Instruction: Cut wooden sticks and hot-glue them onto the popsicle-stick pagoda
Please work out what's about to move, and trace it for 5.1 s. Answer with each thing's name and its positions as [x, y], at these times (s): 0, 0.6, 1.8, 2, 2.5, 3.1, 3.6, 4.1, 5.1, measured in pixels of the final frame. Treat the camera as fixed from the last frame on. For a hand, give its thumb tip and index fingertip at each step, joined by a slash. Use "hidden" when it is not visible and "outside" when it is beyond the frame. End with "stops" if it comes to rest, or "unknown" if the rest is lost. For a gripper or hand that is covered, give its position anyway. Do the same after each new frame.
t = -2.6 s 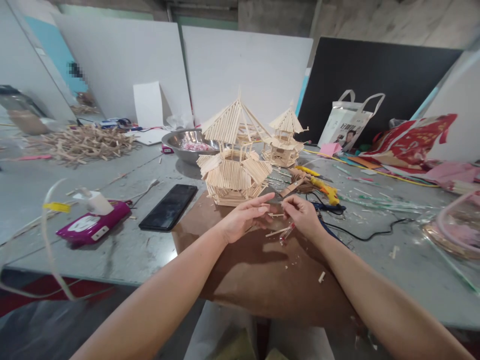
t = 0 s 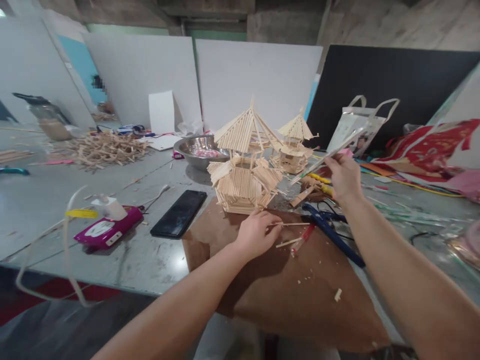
clear and green chopstick wrapper: [324, 160] [307, 205] [304, 209] [303, 210] [301, 209] [280, 191] [296, 260] [304, 291] [304, 291]
wooden chopstick: [331, 155] [317, 201] [318, 204] [319, 205] [329, 201] [368, 205] [307, 206] [304, 212] [303, 209]
wooden chopstick: [331, 157] [320, 204] [321, 207] [321, 208] [332, 204] [373, 210] [317, 214] [305, 232] [292, 228]
left hand: [280, 226]/[283, 224] [281, 221]/[272, 232] [280, 223]/[272, 233] [281, 223]/[274, 233] [275, 219]/[269, 228] [262, 204]/[253, 219] [289, 253]/[281, 269] [284, 230]/[282, 231] [288, 225]/[287, 228]
right hand: [323, 159]/[322, 161] [318, 203]/[315, 206] [306, 210]/[299, 211] [301, 213]/[296, 215] [338, 195]/[333, 196] [381, 202]/[382, 203] [332, 197]/[330, 199] [313, 206]/[309, 207] [309, 206]/[306, 205]

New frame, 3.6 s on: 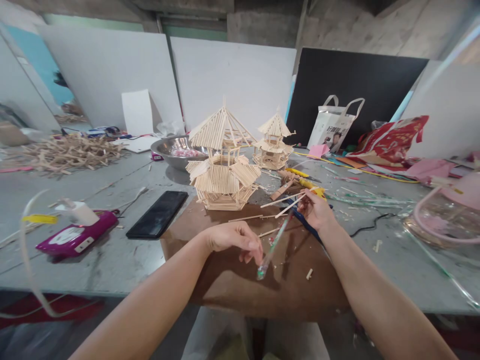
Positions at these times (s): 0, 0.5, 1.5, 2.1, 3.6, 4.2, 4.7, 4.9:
clear and green chopstick wrapper: [272, 250] [280, 279] stops
wooden chopstick: [283, 200] [279, 206] [278, 203] [224, 157] [222, 145] [222, 144] [223, 144] [229, 152]
wooden chopstick: [290, 206] [278, 223] [266, 222] stops
left hand: [260, 242]/[255, 259] [261, 224]/[261, 225] [264, 218]/[265, 221] [223, 176]/[226, 171] [222, 164]/[225, 159] [225, 161]/[226, 157] [223, 162]/[225, 157] [228, 172]/[230, 165]
right hand: [305, 190]/[303, 192] [287, 199]/[284, 200] [283, 199]/[281, 199] [279, 207]/[278, 207] [280, 206]/[278, 207] [281, 206]/[279, 207] [281, 206]/[279, 207] [291, 198]/[288, 199]

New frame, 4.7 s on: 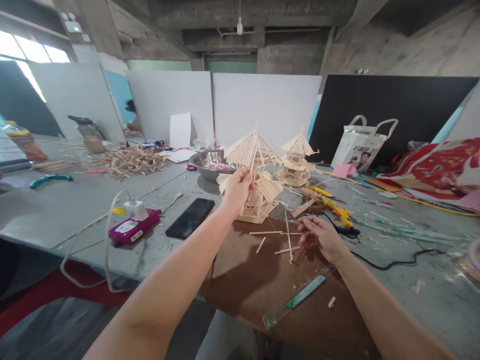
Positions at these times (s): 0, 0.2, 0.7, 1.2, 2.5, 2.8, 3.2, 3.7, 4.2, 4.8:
blue ratchet cutter: [337, 229] [337, 229] [337, 229] [323, 217] [332, 211] [331, 211] [315, 213] [323, 212] [319, 213] [311, 215]
wooden chopstick: [253, 160] [258, 167] [277, 195] [277, 196] [279, 195] [281, 196] [287, 197] stops
left hand: [253, 176]/[255, 171] [257, 185]/[258, 179] [270, 210]/[273, 203] [271, 210]/[274, 203] [274, 210]/[275, 203] [275, 211]/[277, 204] [279, 215]/[284, 210] [279, 216]/[283, 211] [280, 216]/[284, 212] [285, 218]/[288, 212]
right hand: [304, 221]/[301, 222] [314, 215]/[311, 216] [322, 241]/[333, 237] [325, 225]/[329, 229] [322, 226]/[313, 229] [324, 230]/[324, 234] [307, 239]/[292, 224] [318, 237]/[314, 228] [319, 239]/[309, 224] [314, 238]/[301, 223]

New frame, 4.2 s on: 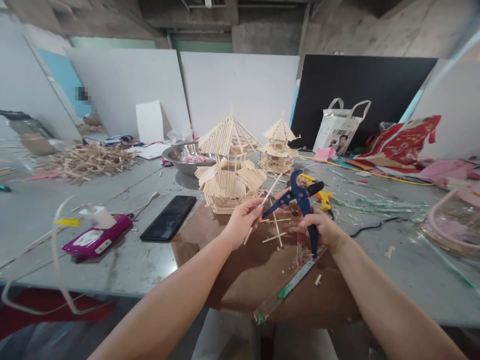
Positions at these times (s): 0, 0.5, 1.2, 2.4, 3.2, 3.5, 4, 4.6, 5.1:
blue ratchet cutter: [301, 200] [292, 203] [300, 204] [280, 210] [280, 211] stops
wooden chopstick: [271, 190] [270, 188] [277, 190] [281, 193] stops
left hand: [264, 207]/[267, 202] [268, 208]/[271, 202] [258, 211]/[267, 200] [260, 211]/[266, 205] [262, 211]/[268, 206] [261, 212]/[268, 205] [263, 211]/[267, 207] [264, 211]/[265, 220] [264, 212]/[264, 217]
right hand: [303, 224]/[293, 211] [298, 225]/[285, 211] [296, 219]/[289, 206] [293, 228]/[284, 204] [292, 229]/[282, 208] [292, 228]/[283, 208] [287, 226]/[283, 212] stops

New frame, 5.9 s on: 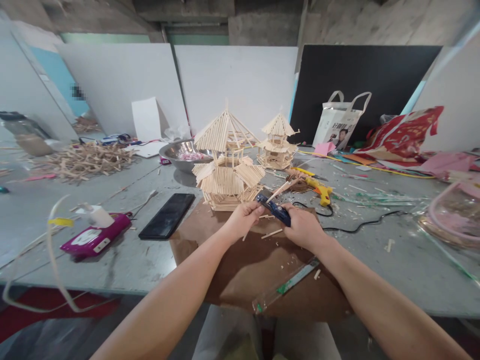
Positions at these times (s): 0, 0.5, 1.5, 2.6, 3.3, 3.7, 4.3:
wooden chopstick: [277, 193] [277, 192] [277, 192] [277, 204] [270, 215] stops
left hand: [266, 208]/[268, 214] [267, 208]/[270, 214] [268, 206]/[267, 215] [265, 213]/[261, 221] [267, 217]/[262, 223] stops
right hand: [284, 223]/[281, 209] [284, 221]/[280, 205] [281, 218]/[277, 201] [283, 213]/[286, 199] [274, 216]/[276, 218] [275, 216]/[279, 221] [275, 217]/[278, 222]

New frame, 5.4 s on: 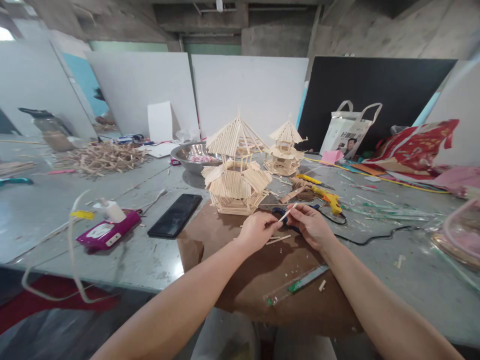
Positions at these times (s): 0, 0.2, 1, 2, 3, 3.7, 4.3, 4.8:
wooden chopstick: [287, 214] [287, 212] [238, 151] [238, 149] [237, 150] [241, 154] [243, 166] [247, 172]
left hand: [281, 224]/[280, 227] [280, 222]/[279, 226] [241, 161]/[242, 166] [239, 156]/[239, 160] [238, 155]/[239, 159] [243, 161]/[242, 167] [244, 177]/[244, 183] [247, 181]/[247, 188]
right hand: [291, 211]/[289, 209] [294, 208]/[290, 205] [286, 217]/[282, 216] [286, 218]/[282, 217] [290, 214]/[288, 213] [312, 209]/[313, 212] [328, 203]/[326, 203] [324, 202]/[328, 207]

